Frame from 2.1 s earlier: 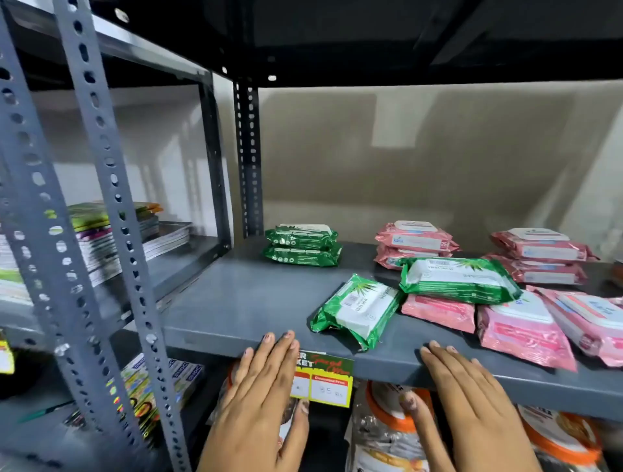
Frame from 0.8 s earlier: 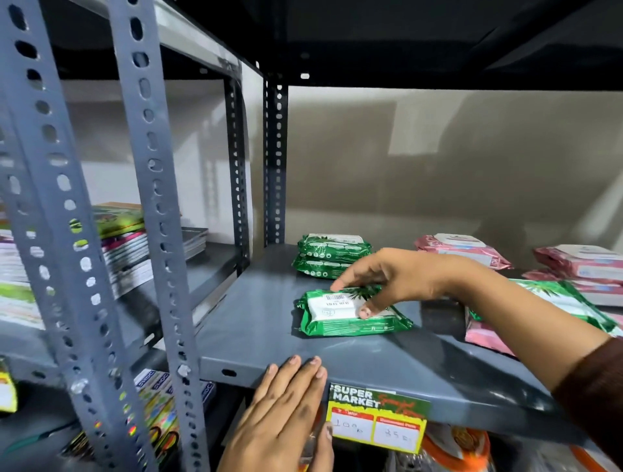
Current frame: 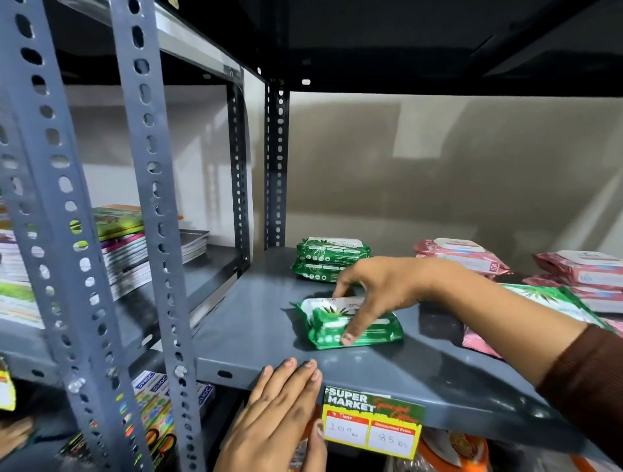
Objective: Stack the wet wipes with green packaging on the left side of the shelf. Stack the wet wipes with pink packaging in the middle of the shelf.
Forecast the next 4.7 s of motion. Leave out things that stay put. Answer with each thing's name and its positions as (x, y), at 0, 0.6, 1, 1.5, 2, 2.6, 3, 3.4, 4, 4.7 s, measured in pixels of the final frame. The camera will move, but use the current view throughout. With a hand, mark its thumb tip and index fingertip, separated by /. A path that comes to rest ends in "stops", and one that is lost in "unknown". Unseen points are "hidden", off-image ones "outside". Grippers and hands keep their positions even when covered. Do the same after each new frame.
green wet wipes pack: (349, 322) (326, 316) (339, 328) stops
green wet wipes pack: (555, 302) (555, 302) (486, 308) (451, 303) (356, 293) (346, 297) (351, 298) (342, 300) (339, 295) (341, 295)
pink wet wipes pack: (480, 342) (480, 342) (480, 342) (480, 342) (480, 342) (480, 342) (480, 342) (480, 342) (480, 342) (498, 327)
left hand: (316, 421)/(323, 382) (303, 417)/(317, 374) (382, 433)/(375, 380) (365, 434)/(360, 385) (328, 406)/(327, 368) (320, 408)/(322, 369) (322, 405)/(325, 368) (319, 409)/(323, 372) (322, 405)/(325, 372) (501, 424)/(474, 410)
right hand: (346, 345)/(337, 308) (315, 336)/(331, 304) (498, 332)/(452, 267) (460, 329)/(436, 272) (366, 314)/(342, 277) (385, 298)/(336, 272) (329, 314)/(346, 278) (347, 334)/(331, 265) (343, 328)/(330, 261) (491, 321)/(465, 285)

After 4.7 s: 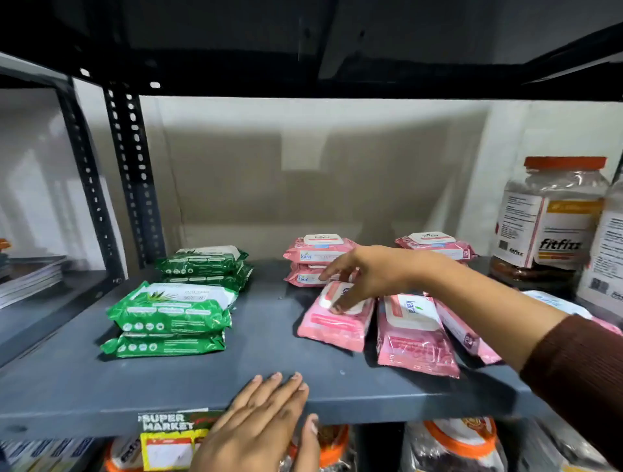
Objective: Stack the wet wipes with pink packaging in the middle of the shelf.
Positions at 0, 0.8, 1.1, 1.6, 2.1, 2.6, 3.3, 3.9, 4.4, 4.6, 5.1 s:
pink wet wipes pack: (338, 315) (344, 313) (346, 307) (346, 307) (349, 310) (351, 324) (347, 319) (366, 326) stops
pink wet wipes pack: (414, 333) (414, 333) (441, 352) (454, 330) (454, 330) (454, 330) (454, 330) (453, 329) (402, 268) (360, 294) (350, 296)
right hand: (335, 310)/(320, 279) (298, 294)/(325, 294) (403, 340)/(394, 313) (382, 300)/(402, 289) (350, 324)/(321, 298) (375, 316)/(335, 289) (333, 329)/(327, 297) (471, 333)/(413, 302) (387, 256)/(396, 253) (328, 275)/(354, 275) (352, 301)/(333, 268)

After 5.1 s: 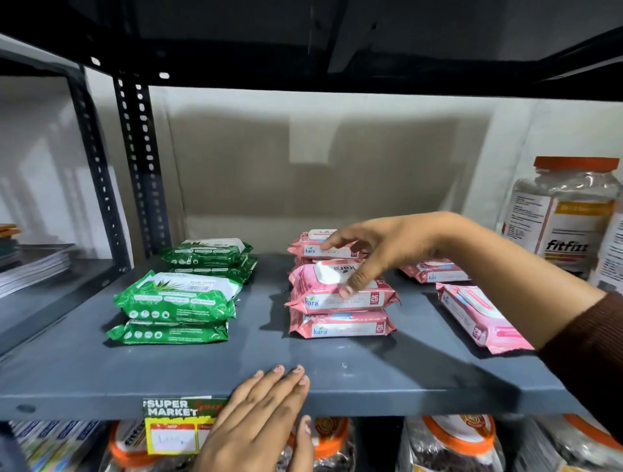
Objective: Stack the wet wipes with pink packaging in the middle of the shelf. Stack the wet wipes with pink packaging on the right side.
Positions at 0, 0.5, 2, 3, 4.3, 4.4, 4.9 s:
pink wet wipes pack: (342, 324) (342, 324) (330, 318) (381, 315) stops
pink wet wipes pack: (341, 287) (344, 285) (329, 276) (438, 276) stops
pink wet wipes pack: (479, 317) (479, 317) (479, 317) (494, 309) (505, 314) (507, 311) (485, 302)
pink wet wipes pack: (560, 303) (560, 303) (560, 303) outside outside outside (613, 330)
left hand: (307, 412)/(317, 389) (306, 391)/(319, 366) (266, 251)/(312, 270) (493, 311)/(459, 298) (489, 294)/(467, 302) (513, 313)/(474, 306) (465, 316)/(455, 301)
right hand: (342, 292)/(327, 258) (357, 275)/(345, 252) (379, 253)/(347, 278) (567, 311)/(536, 291) (557, 311)/(520, 298) (573, 302)/(552, 283) (554, 310)/(573, 287)

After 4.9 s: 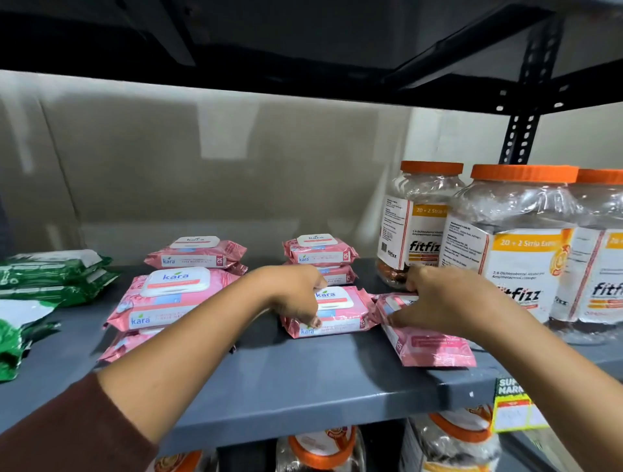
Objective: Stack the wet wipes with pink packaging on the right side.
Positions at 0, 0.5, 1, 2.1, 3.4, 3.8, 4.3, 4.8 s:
pink wet wipes pack: (329, 310) (335, 311) (325, 323) (327, 325) (332, 325) (332, 325) (348, 324) (370, 318)
pink wet wipes pack: (423, 333) (427, 315) (345, 279) (342, 285) (331, 294) (331, 282) (348, 286) (368, 283)
left hand: (316, 326)/(314, 310) (322, 328)/(324, 294) (301, 314)/(303, 289) (314, 321)/(319, 311) (322, 320)/(312, 312) (314, 293)/(322, 256) (309, 269)/(341, 273) (338, 255)/(353, 262)
right hand: (387, 315)/(411, 290) (400, 304)/(426, 254) (359, 289)/(359, 238) (310, 235)/(353, 266) (363, 314)/(353, 281) (367, 296)/(363, 283) (392, 262)/(359, 274) (422, 251)/(383, 267)

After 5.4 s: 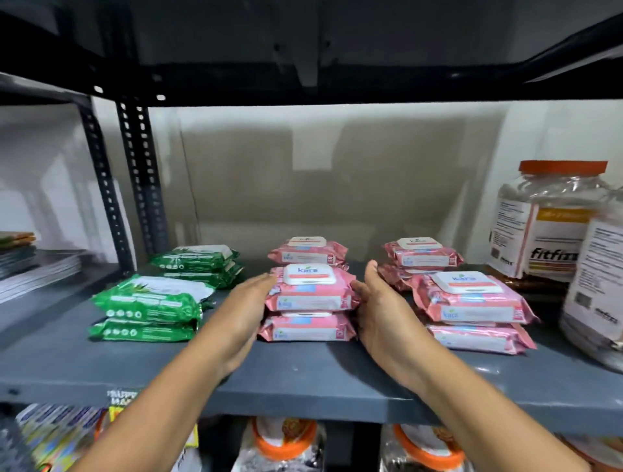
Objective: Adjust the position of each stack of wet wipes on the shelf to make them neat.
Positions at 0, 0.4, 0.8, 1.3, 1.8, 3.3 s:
green wet wipes pack: (144, 331) (144, 331) (144, 331) (197, 330) (164, 345) (86, 344)
green wet wipes pack: (153, 299) (153, 299) (153, 299) (170, 298) (129, 310) (96, 310)
pink wet wipes pack: (308, 328) (301, 329) (325, 326) (325, 326) (325, 326) (313, 327)
pink wet wipes pack: (311, 287) (299, 288) (324, 287) (324, 287) (324, 287) (316, 290)
left hand: (280, 283)/(304, 286) (277, 294)/(295, 283) (185, 253)/(178, 233) (146, 278)/(154, 289) (110, 293)/(117, 278) (257, 266)/(293, 286)
right hand: (365, 259)/(323, 276) (342, 266)/(299, 286) (312, 267)/(323, 233) (200, 291)/(188, 294) (150, 307)/(148, 304) (362, 282)/(327, 306)

